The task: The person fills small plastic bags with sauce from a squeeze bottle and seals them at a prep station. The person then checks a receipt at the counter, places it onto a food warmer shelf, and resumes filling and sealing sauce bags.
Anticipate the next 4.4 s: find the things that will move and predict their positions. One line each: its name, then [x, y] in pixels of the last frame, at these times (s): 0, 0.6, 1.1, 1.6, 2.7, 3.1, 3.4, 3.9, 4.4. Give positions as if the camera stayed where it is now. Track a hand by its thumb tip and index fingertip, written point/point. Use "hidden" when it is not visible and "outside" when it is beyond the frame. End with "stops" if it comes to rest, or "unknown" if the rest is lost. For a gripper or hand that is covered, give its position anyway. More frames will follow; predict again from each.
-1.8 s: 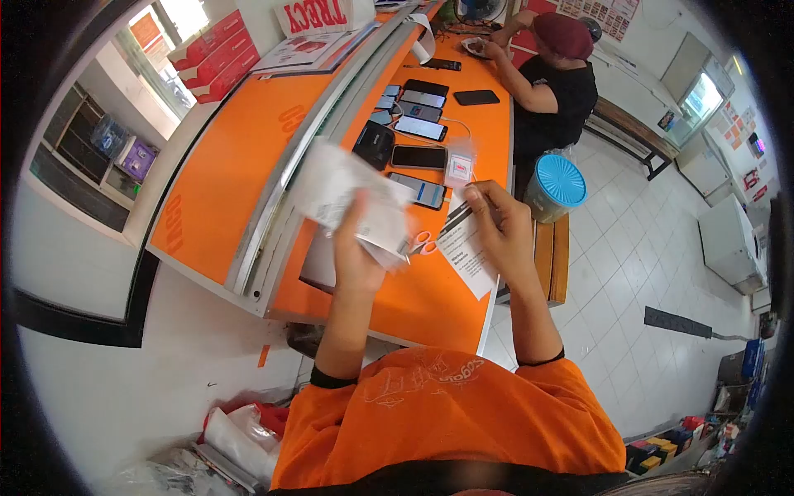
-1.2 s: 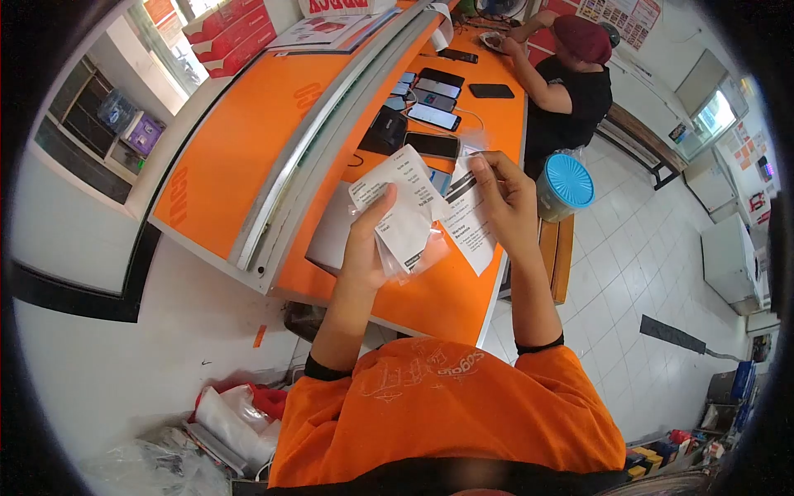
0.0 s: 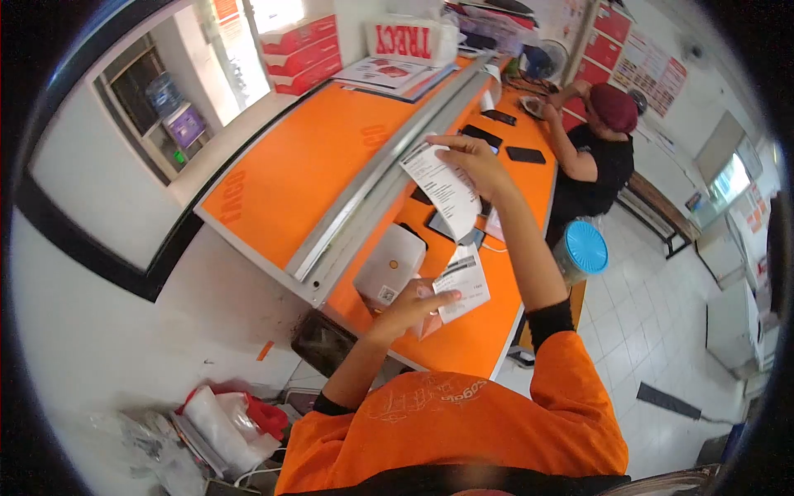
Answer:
long white printed receipt: [444, 190] [446, 152] hidden hidden hidden hidden hidden hidden hidden
short white order receipt: [462, 283] [335, 383] hidden hidden hidden hidden hidden hidden hidden
small clear zip bag: [426, 317] [370, 438] hidden hidden hidden hidden hidden hidden hidden
left hand: [457, 296]/[459, 292] [352, 408]/[350, 396] unknown

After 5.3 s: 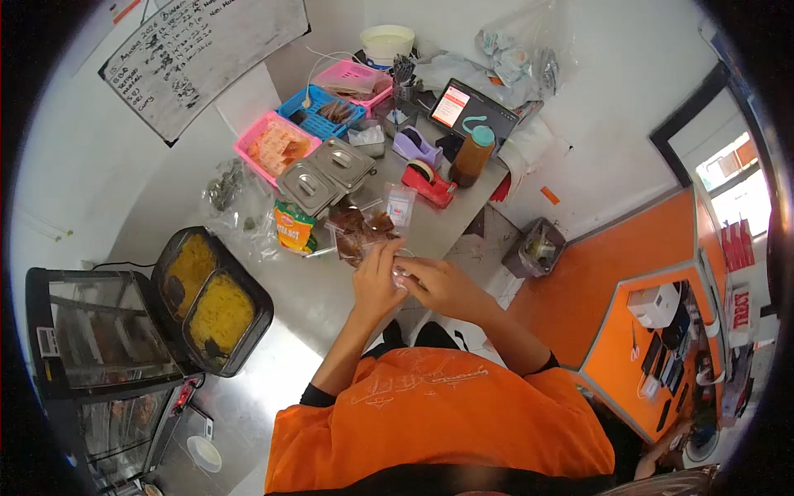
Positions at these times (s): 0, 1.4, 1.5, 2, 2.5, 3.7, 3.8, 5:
sauce squeeze bottle with teal cap: [471, 156] [495, 89] [499, 83] [506, 76] [508, 81] [472, 152] stops
small clear zip bag: [399, 273] [497, 167] [496, 167] [493, 164] [490, 161] [459, 151] [455, 153] hidden
left hand: [410, 273]/[399, 241] [488, 142]/[496, 148] [486, 141]/[495, 147] [470, 134]/[491, 130] [467, 127]/[488, 124] [458, 130]/[453, 134] [456, 139]/[450, 141] [365, 226]/[354, 217]
right hand: [406, 280]/[396, 259] [497, 101]/[496, 104] [498, 98]/[499, 104] [504, 88]/[506, 95] [509, 93]/[506, 94] [470, 155]/[461, 138] [464, 152]/[456, 139] [383, 215]/[379, 211]

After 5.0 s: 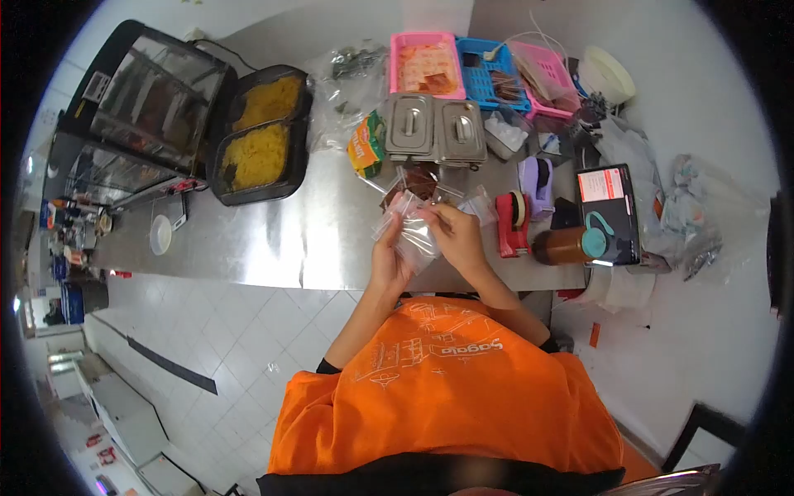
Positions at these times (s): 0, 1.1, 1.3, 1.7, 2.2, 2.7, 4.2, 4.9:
small clear zip bag: [411, 232] [548, 283] [548, 286] hidden hidden hidden [558, 290] [532, 287]
left hand: [396, 214]/[402, 194] [530, 260]/[533, 253] [544, 291]/[541, 284] outside outside [531, 483]/[540, 479] [548, 307]/[551, 299] [540, 281]/[544, 258]
right hand: [424, 219]/[426, 212] [560, 280]/[564, 286] [566, 283]/[572, 283] outside [629, 491]/[621, 492] [614, 417]/[617, 404] [568, 297]/[583, 290] [558, 262]/[606, 256]

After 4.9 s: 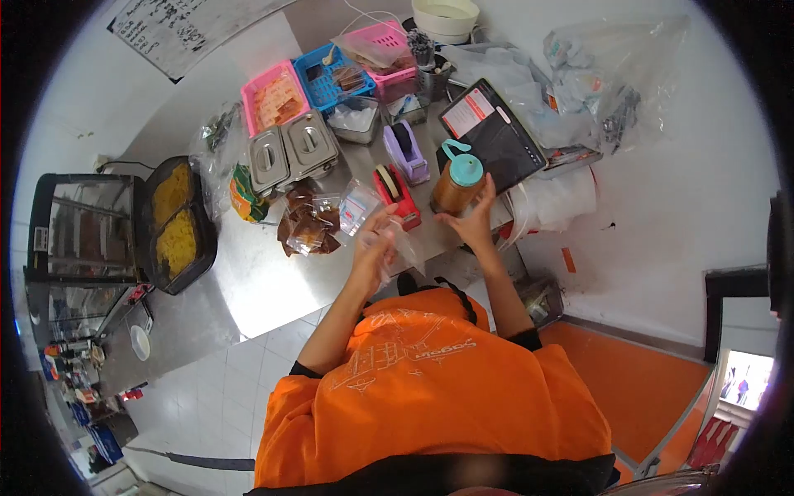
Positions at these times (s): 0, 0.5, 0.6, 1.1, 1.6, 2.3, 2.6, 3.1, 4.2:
sauce squeeze bottle with teal cap: [457, 186] [437, 187] [431, 190] [443, 167] [449, 142] [462, 134] [469, 147] [476, 167] [453, 185]
small clear zip bag: [395, 247] [375, 283] [376, 279] [370, 298] [358, 290] [363, 269] [373, 258] [388, 245] [355, 271]
left hand: [393, 237]/[399, 213] [346, 248]/[407, 235] [349, 256]/[408, 237] [346, 262]/[407, 246] [335, 264]/[410, 247] [342, 234]/[414, 226] [359, 222]/[424, 223] [365, 246]/[424, 196] [341, 267]/[339, 256]
right hand: [439, 209]/[490, 176] [429, 203]/[450, 160] [430, 201]/[438, 161] [433, 180]/[417, 188] [437, 160]/[399, 189] [455, 154]/[415, 160] [466, 163]/[434, 154] [453, 189]/[495, 143] [379, 276]/[382, 262]

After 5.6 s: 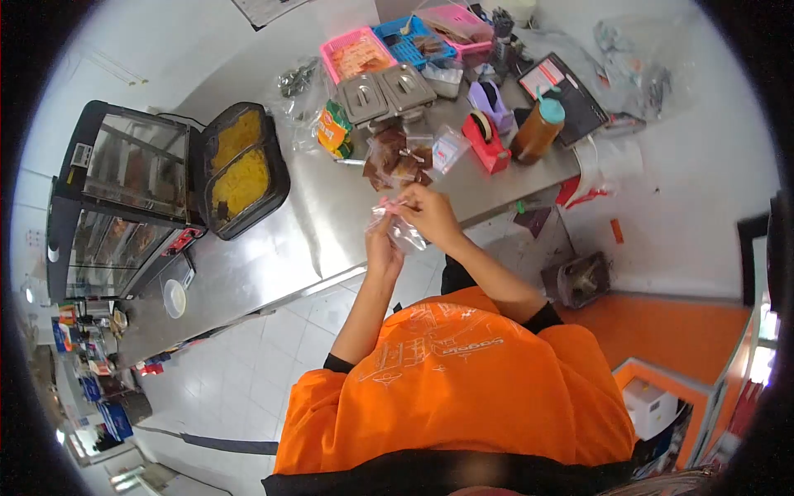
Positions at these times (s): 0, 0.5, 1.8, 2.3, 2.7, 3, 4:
sauce squeeze bottle with teal cap: [537, 130] [537, 130] [537, 130] [537, 130] [537, 130] [528, 115] [569, 37]
small clear zip bag: [398, 226] [426, 146] [485, 139] [516, 136] [522, 144] [513, 125] [503, 106]
left hand: [389, 206]/[391, 193] [442, 144]/[440, 145] [493, 136]/[489, 139] [508, 161]/[502, 145] [532, 159]/[531, 129] [533, 135]/[525, 115] [502, 67]/[532, 91]
right hand: [396, 206]/[402, 197] [441, 121]/[449, 111] [496, 133]/[494, 140] [520, 134]/[528, 118] [538, 137]/[562, 114] [518, 125]/[544, 97] [568, 45]/[553, 34]

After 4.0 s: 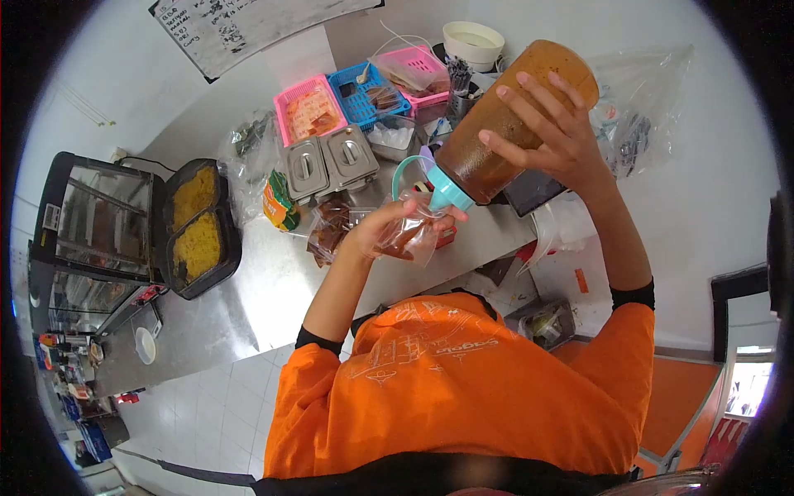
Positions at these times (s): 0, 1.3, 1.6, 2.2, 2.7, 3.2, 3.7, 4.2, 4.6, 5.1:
sauce squeeze bottle with teal cap: [511, 126] [500, 200] [491, 202] stops
small clear zip bag: [411, 237] [446, 223] [412, 181] [389, 198] [368, 194] [381, 192] [394, 232] [383, 264] [365, 244] hidden
left hand: [406, 194]/[457, 202] [448, 219]/[469, 199] [405, 179]/[410, 169] [383, 194]/[378, 190] [359, 196]/[358, 193] [374, 194]/[373, 181] [373, 225]/[372, 219] [365, 252]/[366, 251] [371, 231]/[378, 226] outside/[516, 495]
right hand: [510, 137]/[483, 135] [477, 211]/[518, 186] [486, 199]/[521, 191] [410, 186]/[412, 175] [391, 182]/[390, 173] [393, 186]/[397, 179] [414, 241]/[423, 232] [401, 307]/[408, 294] [440, 368]/[443, 359] outside

